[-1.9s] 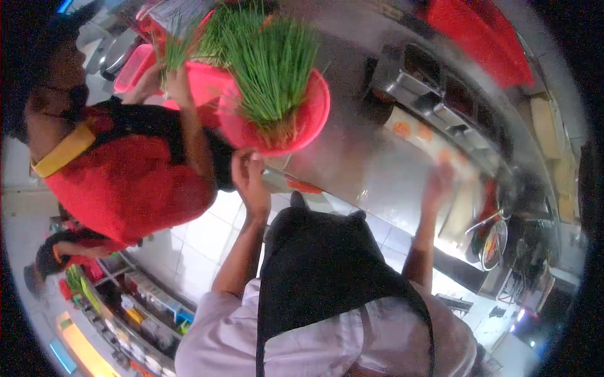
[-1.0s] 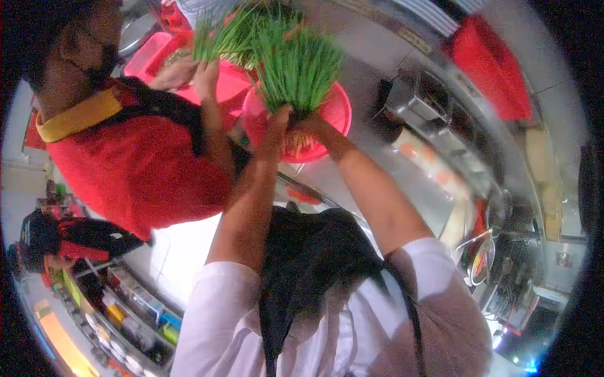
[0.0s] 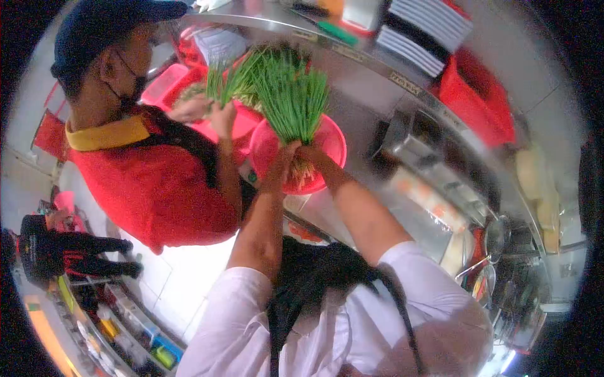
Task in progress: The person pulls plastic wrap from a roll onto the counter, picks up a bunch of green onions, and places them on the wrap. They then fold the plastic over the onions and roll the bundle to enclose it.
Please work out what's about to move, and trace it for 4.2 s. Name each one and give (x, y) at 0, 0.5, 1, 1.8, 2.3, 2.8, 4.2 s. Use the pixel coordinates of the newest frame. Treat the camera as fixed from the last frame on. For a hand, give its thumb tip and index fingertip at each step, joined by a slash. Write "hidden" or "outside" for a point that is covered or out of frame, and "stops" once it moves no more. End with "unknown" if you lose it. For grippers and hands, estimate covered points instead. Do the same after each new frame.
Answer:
large bunch of green onions: (295, 111) (295, 102) (369, 101) (395, 181) (380, 183) (430, 224) (382, 160)
left hand: (298, 137)/(301, 133) (308, 135)/(304, 125) (362, 168)/(329, 121) (370, 203)/(363, 171) (358, 210)/(363, 200) (405, 239)/(410, 206) (376, 189)/(356, 165)
right hand: (293, 149)/(292, 138) (296, 143)/(295, 129) (331, 156)/(340, 127) (356, 205)/(362, 195) unknown

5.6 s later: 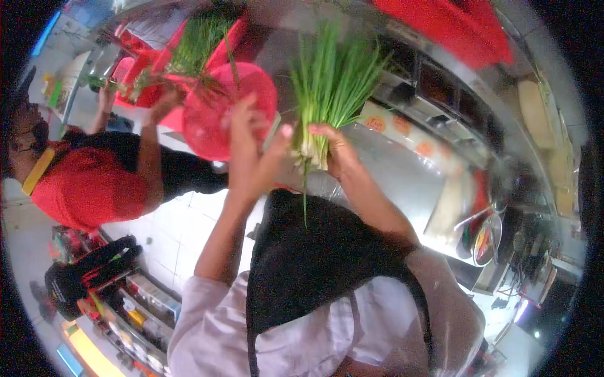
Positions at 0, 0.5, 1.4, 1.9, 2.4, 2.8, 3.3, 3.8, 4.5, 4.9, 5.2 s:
large bunch of green onions: (328, 94) (333, 90) (331, 87) (328, 87) (324, 87) (322, 98) (339, 95) (346, 94) (357, 92) (349, 93) (347, 91)
single green onion stalk: (305, 193) (295, 194) (300, 190) (288, 215) (233, 107) (281, 102) hidden hidden hidden hidden hidden
left hand: (288, 123)/(257, 95) (299, 157)/(298, 164) (302, 155)/(303, 162) (293, 190)/(289, 196) (228, 130)/(234, 138) (286, 111)/(284, 113) (311, 126)/(301, 114) (314, 99)/(332, 106) (277, 123)/(300, 111) (275, 135)/(293, 122) (259, 132)/(281, 116)
right hand: (310, 123)/(299, 124) (309, 112)/(295, 114) (309, 117)/(298, 119) (314, 106)/(296, 108) (313, 112)/(295, 113) (309, 141)/(298, 133) (310, 143)/(309, 129) (322, 129)/(312, 128) (342, 115)/(321, 107) (333, 118)/(311, 108) (332, 117)/(308, 107)

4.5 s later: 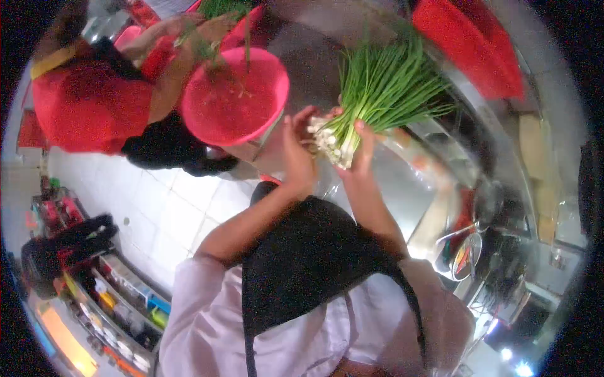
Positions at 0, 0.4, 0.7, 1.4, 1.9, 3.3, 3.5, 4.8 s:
large bunch of green onions: (377, 99) (371, 98) (371, 96) (369, 92) (377, 102) (380, 97) (378, 94) (365, 105)
round pink plastic bowl: (235, 96) (235, 96) (235, 96) (235, 96) (235, 96) (284, 45) (289, 41) (289, 32)
small handful of green onions: (225, 72) (225, 72) (225, 72) (225, 72) (223, 68) (299, 33) (296, 38) (263, 117)
left hand: (291, 115)/(313, 107) (286, 127)/(305, 117) (270, 121)/(294, 109) (250, 105)/(262, 99) (240, 71)/(217, 66) (309, 40)/(307, 46) (312, 30)/(310, 34) (282, 135)/(284, 143)
right hand: (359, 118)/(338, 107) (352, 120)/(329, 106) (353, 119)/(327, 104) (351, 117)/(327, 101) (344, 138)/(328, 123) (341, 139)/(342, 127) (339, 135)/(341, 123) (348, 140)/(329, 135)

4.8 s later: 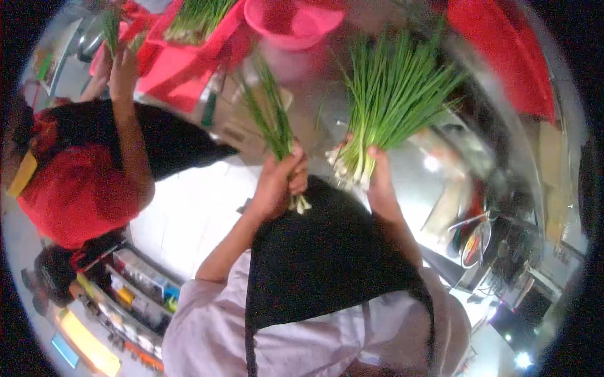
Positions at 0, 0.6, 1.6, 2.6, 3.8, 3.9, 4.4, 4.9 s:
large bunch of green onions: (387, 104) (366, 136) (356, 128) (399, 129) (435, 209) (434, 207) (430, 190) (401, 157)
small handful of green onions: (274, 123) (314, 139) hidden hidden hidden hidden hidden hidden
single green onion stalk: hidden hidden hidden hidden (368, 138) (368, 138) (359, 128) (359, 163)
left hand: (297, 142)/(299, 149) (327, 157)/(329, 155) (336, 168)/(336, 148) (386, 168)/(375, 139) (344, 135)/(345, 124) (351, 125)/(349, 118) (366, 171)/(364, 169) (348, 172)/(344, 172)
right hand: (368, 144)/(347, 134) (353, 196)/(341, 164) (347, 179)/(337, 156) (371, 184)/(376, 161) (413, 223)/(408, 194) (410, 227)/(406, 195) (395, 216)/(392, 184) (366, 196)/(350, 170)

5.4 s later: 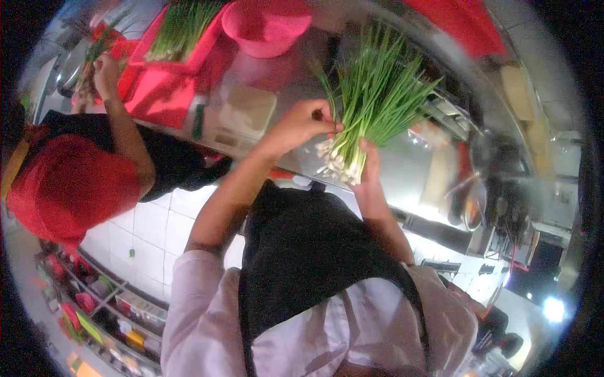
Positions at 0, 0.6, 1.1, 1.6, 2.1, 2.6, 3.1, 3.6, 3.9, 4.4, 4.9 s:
large bunch of green onions: (373, 106) (367, 71) (373, 56) (401, 95) (430, 127) (385, 100) (358, 97) (352, 96) (348, 99) (347, 98) (355, 94)
single green onion stalk: (331, 104) hidden hidden (309, 102) (315, 94) (339, 102) (325, 115) hidden hidden hidden hidden
left hand: (337, 123)/(328, 124) (333, 84)/(330, 78) (301, 71)/(313, 64) (317, 107)/(308, 116) (321, 103)/(314, 103) (337, 96)/(335, 95) (330, 111)/(328, 113) (322, 128)/(320, 119) (324, 131)/(320, 121) (327, 135)/(322, 126) (342, 136)/(329, 118)
right hand: (362, 137)/(336, 124) (370, 101)/(338, 88) (358, 89)/(332, 62) (376, 135)/(360, 123) (398, 162)/(391, 143) (379, 141)/(361, 129) (360, 142)/(337, 124) (356, 141)/(335, 123) (353, 143)/(335, 125) (353, 142)/(333, 128) (346, 136)/(338, 125)

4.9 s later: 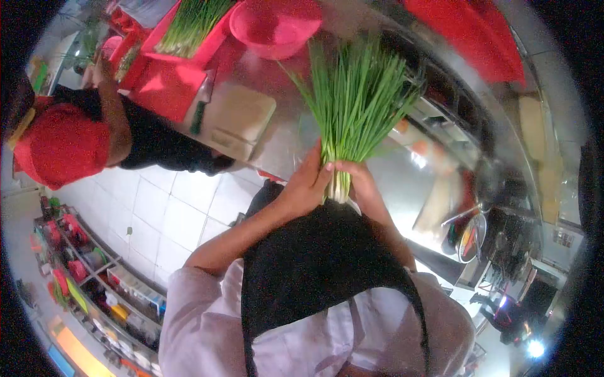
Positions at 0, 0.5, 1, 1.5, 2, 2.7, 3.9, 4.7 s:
large bunch of green onions: (351, 115) (351, 120) (371, 115) (387, 135) (371, 160) (403, 163) (401, 191) (383, 178)
left hand: (329, 160)/(321, 138) (346, 182)/(326, 143) (357, 132)/(349, 113) (368, 192)/(368, 143) (364, 197)/(368, 183) (379, 206)/(392, 174) (363, 189)/(387, 163) (351, 174)/(374, 156)
right hand: (335, 160)/(330, 145) (336, 158)/(327, 143) (348, 157)/(340, 143) (342, 181)/(347, 166) (344, 193)/(350, 178) (409, 191)/(384, 171) (398, 197)/(375, 177) (367, 186)/(352, 172)

